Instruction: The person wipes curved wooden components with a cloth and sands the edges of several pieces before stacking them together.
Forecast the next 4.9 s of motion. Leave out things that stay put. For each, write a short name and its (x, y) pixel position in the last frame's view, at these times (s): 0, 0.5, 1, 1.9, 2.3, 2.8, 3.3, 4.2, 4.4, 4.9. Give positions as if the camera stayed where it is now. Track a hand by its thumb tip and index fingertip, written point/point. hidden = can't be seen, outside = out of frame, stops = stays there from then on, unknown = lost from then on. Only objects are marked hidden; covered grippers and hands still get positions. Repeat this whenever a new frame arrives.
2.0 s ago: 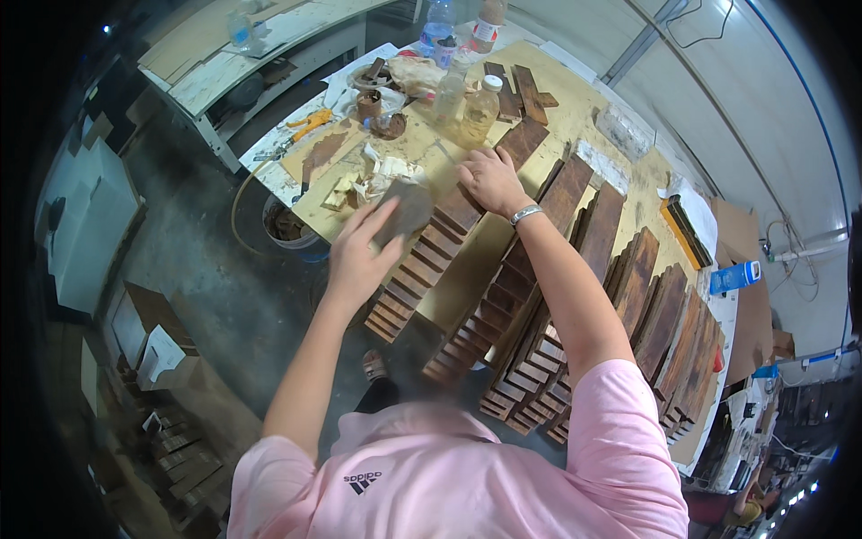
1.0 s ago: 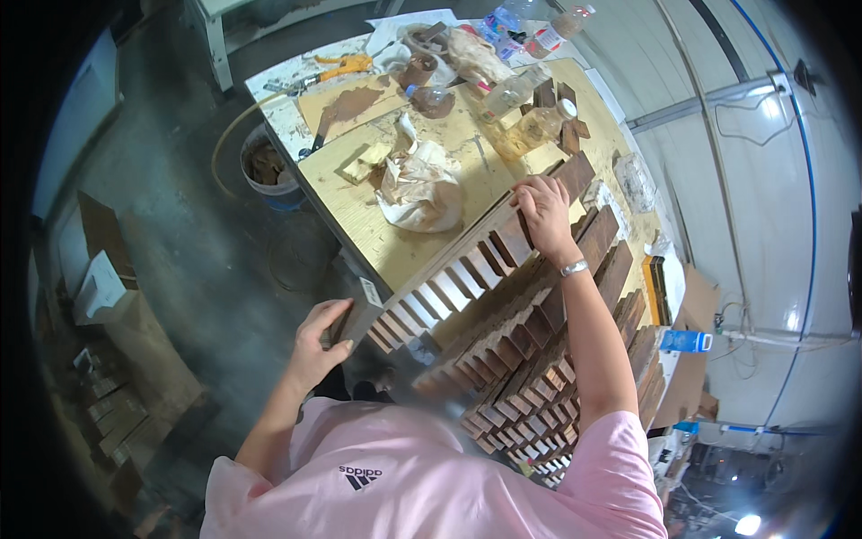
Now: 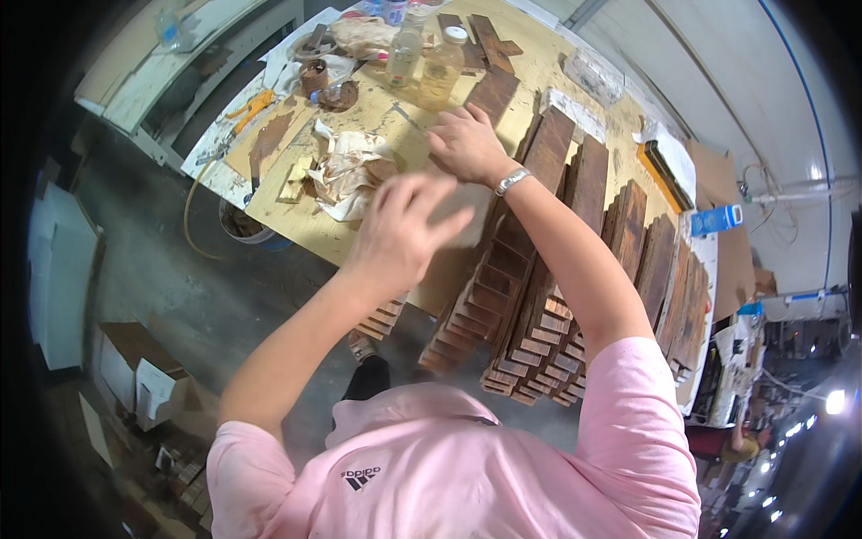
gray sanding block: (434, 216) (394, 369) (483, 332) (527, 371) (494, 395) (626, 337) (493, 427) (579, 403) (622, 380) (591, 403)
left hand: (423, 250)/(461, 222) (371, 391)/(400, 366) (455, 352)/(493, 335) (496, 382)/(536, 372) (465, 409)/(505, 396) (597, 339)/(637, 335) (471, 443)/(497, 433) (553, 419)/(585, 400) (598, 390)/(630, 376) (569, 413)/(597, 403)
right hand: (432, 138)/(433, 143) (460, 134)/(460, 115) (507, 187)/(508, 154) (567, 234)/(572, 198) (567, 235)/(572, 197) (596, 261)/(600, 228) (615, 280)/(634, 250) (633, 315)/(642, 296) (624, 285)/(625, 260) (625, 276)/(623, 252)

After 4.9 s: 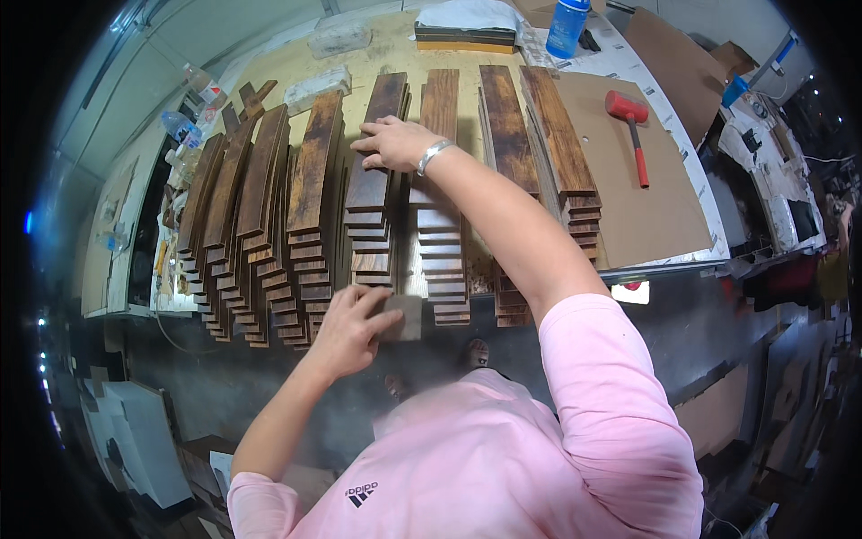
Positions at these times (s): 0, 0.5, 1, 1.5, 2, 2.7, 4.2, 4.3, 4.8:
gray sanding block: (396, 318) (403, 365) (457, 320) (532, 199) (575, 281) (573, 369) (312, 340) (262, 337) (188, 283)
left hand: (367, 340)/(397, 315) (381, 387)/(403, 367) (437, 339)/(460, 323) (508, 226)/(539, 198) (555, 297)/(583, 276) (559, 383)/(576, 367) (319, 373)/(291, 347) (269, 364)/(241, 341) (182, 293)/(173, 281)
right hand: (363, 166)/(356, 148) (394, 153)/(389, 124) (433, 159)/(424, 130) (506, 152)/(499, 120) (546, 143)/(542, 109) (582, 149)/(587, 121) (537, 263)/(541, 270) (497, 274)/(501, 284) (325, 325)/(335, 337)

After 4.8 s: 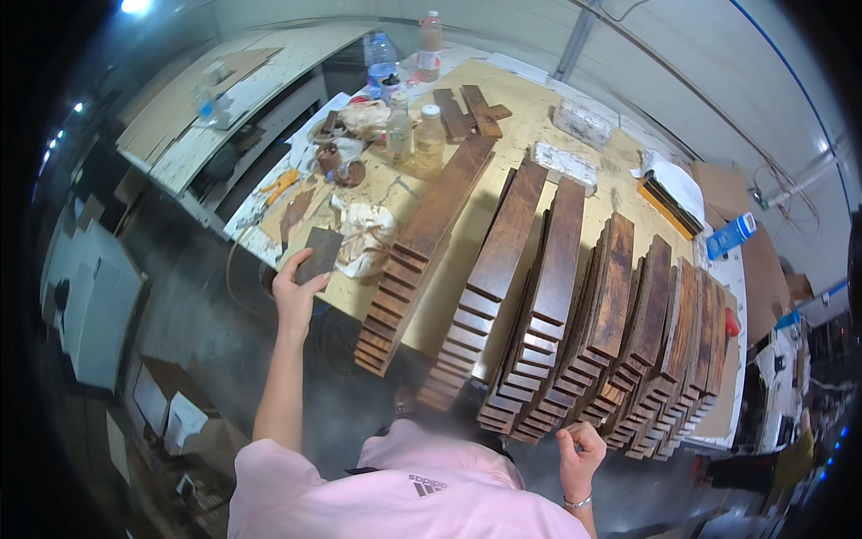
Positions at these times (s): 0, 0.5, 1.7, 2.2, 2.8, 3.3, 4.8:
gray sanding block: (318, 257) (372, 160) stops
left hand: (325, 277)/(312, 250) (387, 228)/(387, 209) (505, 380)/(515, 379) (591, 444)/(593, 444) (484, 389)/(491, 382) (350, 300)/(356, 295) (485, 153)/(492, 159)
right hand: (561, 430)/(567, 443) (494, 448)/(496, 447) (621, 446)/(624, 437) (645, 455)/(652, 447) (558, 432)/(560, 424) (456, 403)/(463, 374) (390, 336)/(408, 337)

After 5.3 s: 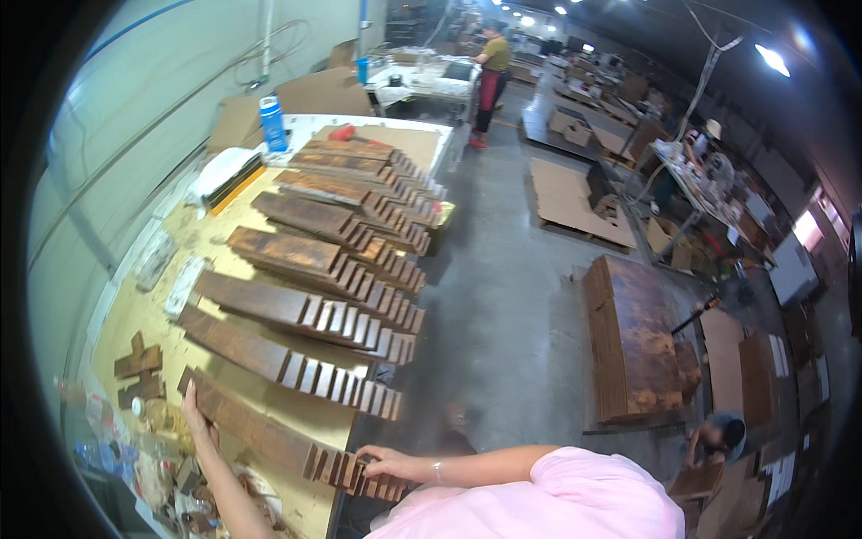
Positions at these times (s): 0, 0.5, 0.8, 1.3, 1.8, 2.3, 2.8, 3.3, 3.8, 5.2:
stack of brown wooden slats: (273, 442) (283, 444) (286, 448) (293, 457) (291, 461) (292, 459) (270, 456) (278, 456) (257, 460) (250, 456)
left hand: (190, 382)/(194, 375) (236, 429)/(227, 427) (241, 446)/(245, 433) (268, 475)/(285, 459) (277, 473)/(265, 470) (277, 489)/(294, 478) (276, 494)/(287, 473) (283, 479)/(277, 477) (293, 483)/(279, 479) (255, 505)/(252, 490)
right hand: (366, 472)/(354, 460) (337, 449)/(335, 466) (345, 462)/(346, 466) (346, 469)/(344, 437) (360, 456)/(350, 471) (358, 459)/(351, 481) (315, 441)/(310, 459) (338, 445)/(329, 455) (283, 473)/(278, 461) (306, 461)/(296, 447)

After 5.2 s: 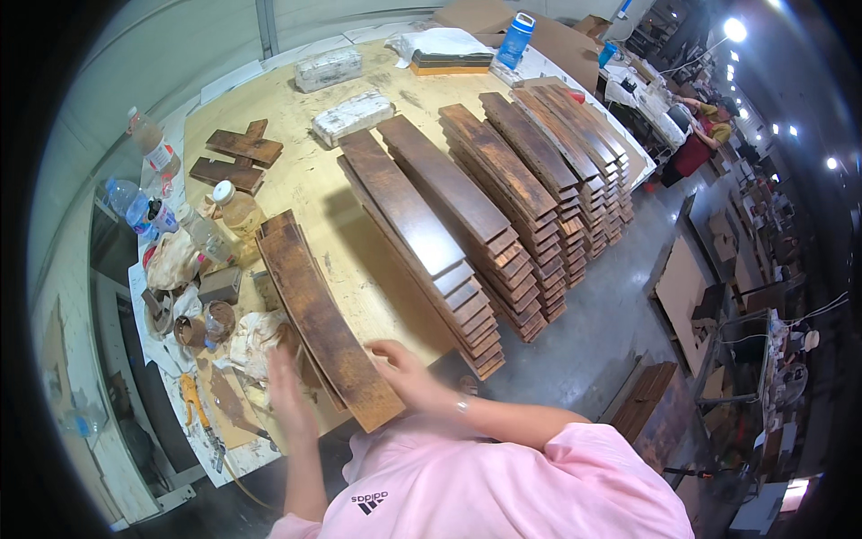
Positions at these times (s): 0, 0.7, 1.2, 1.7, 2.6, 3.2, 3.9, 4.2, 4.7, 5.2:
stack of brown wooden slats: (422, 247) (424, 267) (437, 300) (427, 325) (435, 338) (413, 272) (398, 274) (395, 274) (372, 283) (376, 282)
left hand: (280, 366)/(283, 346) (444, 240)/(387, 216) (413, 307)/(369, 283) (399, 374)/(369, 361) (434, 383)/(390, 378) (410, 321)/(394, 330) (393, 311)/(349, 313) (392, 307)/(361, 304) (356, 326)/(361, 309) (395, 308)/(381, 293)
right hand: (372, 362)/(368, 340) (480, 346)/(464, 344) (489, 373)/(491, 362) (482, 328)/(458, 341) (481, 346)/(459, 349) (429, 284)/(425, 270) (418, 283)/(410, 270) (416, 284)/(405, 269) (385, 292)/(385, 265) (398, 251)/(371, 279)

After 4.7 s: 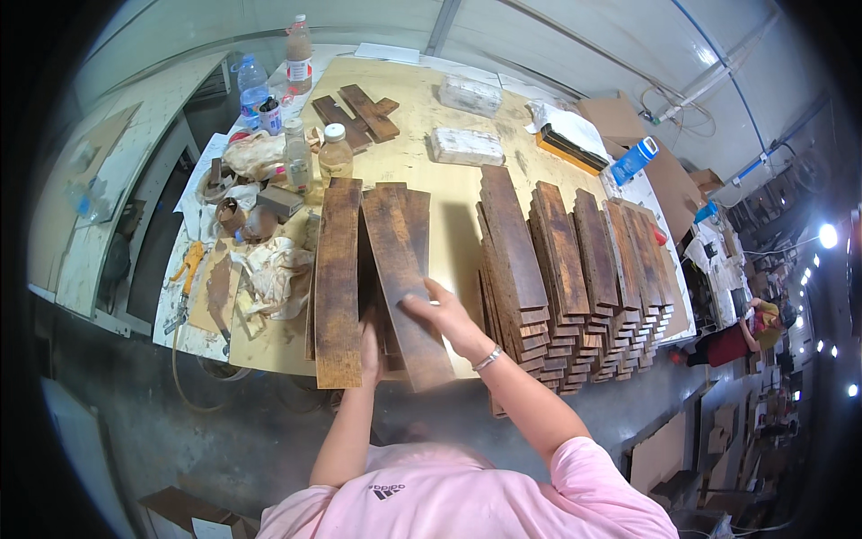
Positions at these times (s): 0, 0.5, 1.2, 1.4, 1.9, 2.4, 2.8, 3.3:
stack of brown wooden slats: (401, 283) (404, 283) (430, 290) (426, 290) (426, 293) (424, 293) (424, 293) (412, 291)
left hand: (364, 310)/(376, 301) (406, 315)/(402, 298) (392, 264)/(389, 255) (374, 291)/(384, 291) (379, 262)/(389, 270) (379, 252)/(401, 258) (379, 310)/(400, 310) (382, 402)/(382, 395)
right hand: (407, 295)/(420, 277) (438, 272)/(401, 281) (451, 247)/(434, 249) (454, 273)/(429, 276) (450, 256)/(425, 258) (445, 251)/(417, 258) (432, 303)/(389, 307) (463, 393)/(465, 375)

